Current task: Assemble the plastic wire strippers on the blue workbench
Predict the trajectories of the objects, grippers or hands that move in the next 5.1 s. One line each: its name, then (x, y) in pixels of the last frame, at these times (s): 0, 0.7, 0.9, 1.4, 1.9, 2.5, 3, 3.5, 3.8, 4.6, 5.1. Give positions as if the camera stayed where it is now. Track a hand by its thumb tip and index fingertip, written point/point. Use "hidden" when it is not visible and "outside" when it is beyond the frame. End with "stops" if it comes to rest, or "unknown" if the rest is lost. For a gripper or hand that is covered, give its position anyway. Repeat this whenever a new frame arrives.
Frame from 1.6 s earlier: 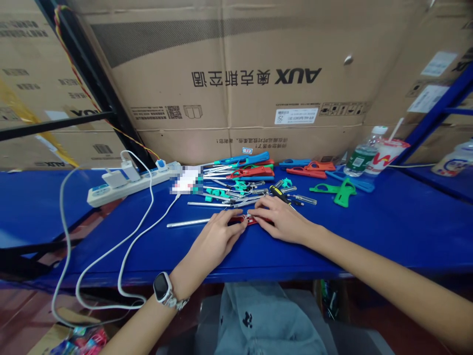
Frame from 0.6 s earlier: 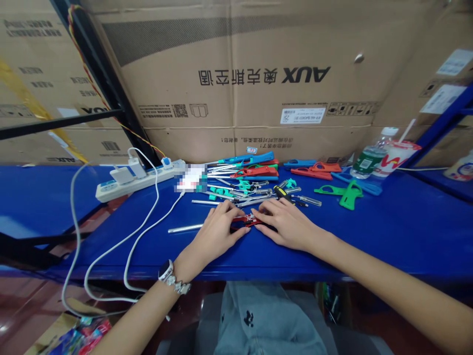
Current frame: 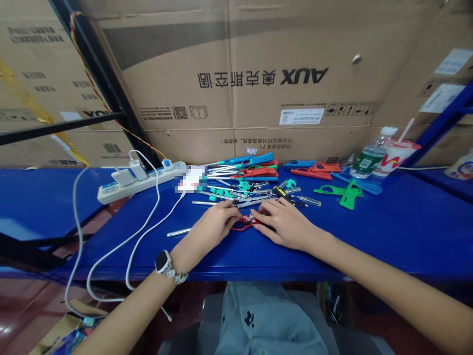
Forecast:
red handle body with long metal tube: (245, 222) (246, 219) (248, 213) (248, 213) (247, 214) (248, 212) (245, 214) stops
left hand: (236, 218)/(242, 221) (238, 215)/(244, 209) (239, 209)/(245, 211) (236, 209)/(239, 210) (237, 209)/(238, 214) (232, 213)/(243, 212) (232, 215)/(242, 212) (241, 208)/(244, 210) (243, 210)/(247, 213) (230, 215)/(242, 211) (225, 214)/(235, 211)
right hand: (254, 227)/(251, 215) (257, 223)/(253, 210) (260, 219)/(257, 208) (260, 218)/(257, 207) (261, 218)/(257, 208) (261, 220)/(257, 207) (250, 219)/(247, 213) (249, 222)/(247, 214) (253, 217)/(247, 216) (250, 222)/(247, 214) (251, 221)/(246, 212)

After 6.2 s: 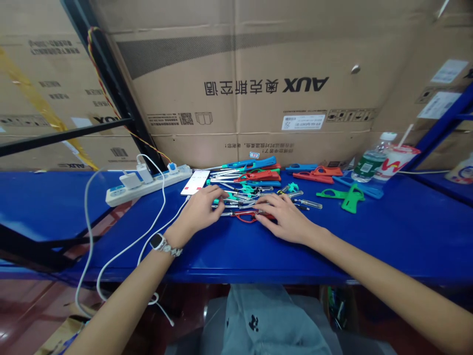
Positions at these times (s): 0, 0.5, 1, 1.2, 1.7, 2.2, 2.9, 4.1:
left hand: (220, 199)/(228, 200) (227, 193)/(234, 193) (229, 196)/(236, 197) (229, 193)/(237, 194) (228, 193)/(234, 194) (224, 192)/(232, 190) (254, 202)/(258, 192) (250, 198)/(243, 201)
right hand: (257, 216)/(252, 210) (251, 185)/(249, 186) (244, 184)/(242, 179) (245, 175)/(244, 177) (247, 185)/(246, 185) (238, 181)/(239, 181) (254, 200)/(253, 198) (251, 199)/(248, 203)

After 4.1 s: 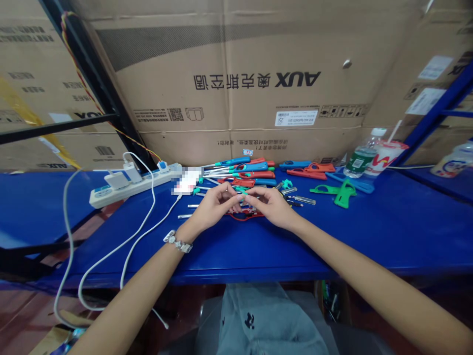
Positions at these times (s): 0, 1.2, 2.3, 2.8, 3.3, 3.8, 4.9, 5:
small teal plastic trigger: (243, 196) (238, 210) (241, 213) (242, 213) (242, 212) (245, 212) (241, 210) (241, 210)
left hand: (243, 197)/(236, 200) (233, 208)/(234, 210) (234, 207)/(234, 216) (235, 208)/(236, 213) (237, 211)/(237, 214) (237, 220)/(238, 223) stops
right hand: (244, 197)/(241, 202) (251, 206)/(248, 201) (249, 209)/(243, 204) (250, 209)/(242, 205) (243, 214)/(243, 207) (245, 214)/(243, 213) (244, 209)/(246, 213) (244, 209)/(245, 212)

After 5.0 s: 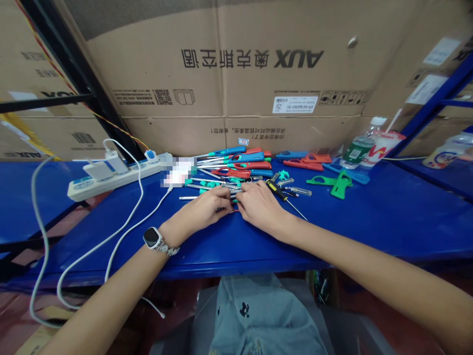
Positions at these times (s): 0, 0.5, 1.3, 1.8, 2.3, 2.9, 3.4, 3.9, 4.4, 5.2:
red handle body with long metal tube: (235, 206) (238, 208) (256, 203) (255, 203) (254, 203) (250, 204) (243, 204) stops
red plastic handle cover half: (237, 174) (237, 174) (237, 174) (237, 174) (237, 174) (237, 174) (237, 174) (234, 171) (247, 171) (245, 201)
left hand: (233, 209)/(232, 215) (230, 210)/(231, 213) (255, 206)/(254, 198) (256, 205)/(252, 202) (255, 205)/(251, 203) (241, 194)/(242, 191) (223, 179)/(227, 181) (210, 176)/(215, 175) (233, 179)/(236, 167) (237, 215)/(236, 201)
right hand: (239, 201)/(240, 204) (240, 216)/(236, 202) (265, 209)/(259, 197) (266, 209)/(260, 196) (265, 210)/(258, 196) (265, 202)/(258, 195) (251, 175)/(246, 174) (233, 175)/(230, 170) (258, 171)/(251, 180) (252, 207)/(249, 200)

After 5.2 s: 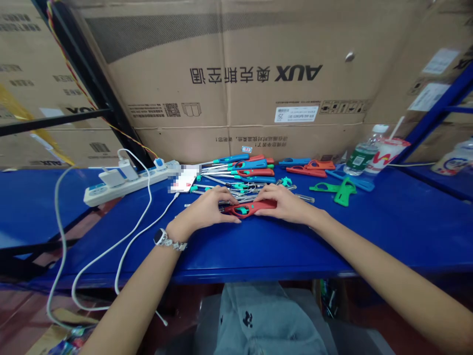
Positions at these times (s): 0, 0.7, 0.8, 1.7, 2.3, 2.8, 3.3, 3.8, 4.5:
left hand: (241, 222)/(240, 208) (238, 222)/(236, 206) (239, 221)/(237, 208) (242, 220)/(237, 213) (227, 217)/(227, 208) (221, 213)/(225, 208) (246, 217)/(238, 211) (247, 219)/(238, 213) (248, 221)/(244, 212)
right hand: (256, 213)/(252, 206) (250, 214)/(248, 205) (251, 214)/(249, 206) (247, 216)/(246, 207) (250, 215)/(248, 208) (251, 215)/(243, 204) (252, 214)/(245, 206) (253, 215)/(248, 207) (246, 219)/(245, 208)

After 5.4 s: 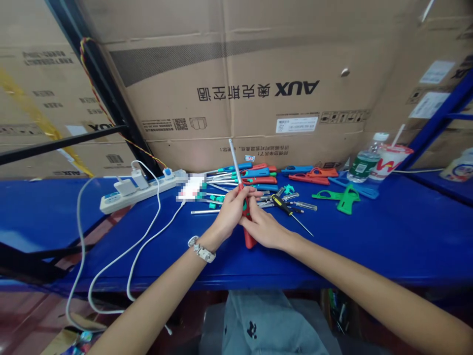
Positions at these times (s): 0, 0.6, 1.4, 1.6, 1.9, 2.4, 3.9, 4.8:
red handle body with long metal tube: (245, 205) (191, 207) (212, 200) (227, 196) (229, 200) (226, 201) (233, 197) (235, 232)
small teal plastic trigger: (245, 207) hidden hidden hidden hidden hidden hidden (240, 227)
red plastic handle cover half: (248, 225) (183, 234) hidden hidden hidden hidden (222, 226) (246, 229)
small teal collar ring: hidden hidden (251, 179) (273, 176) (268, 182) (267, 182) (240, 181) (221, 233)
left hand: (250, 187)/(255, 191) (210, 191)/(201, 200) (222, 197)/(220, 204) (235, 196)/(231, 203) (235, 201)/(231, 207) (233, 201)/(229, 208) (246, 182)/(246, 194) (229, 195)/(219, 215)
right hand: (236, 216)/(239, 198) (238, 204)/(240, 211) (248, 176)/(250, 177) (273, 170)/(275, 178) (270, 173)/(272, 180) (266, 181)/(269, 182) (243, 211)/(248, 205) (246, 237)/(246, 228)

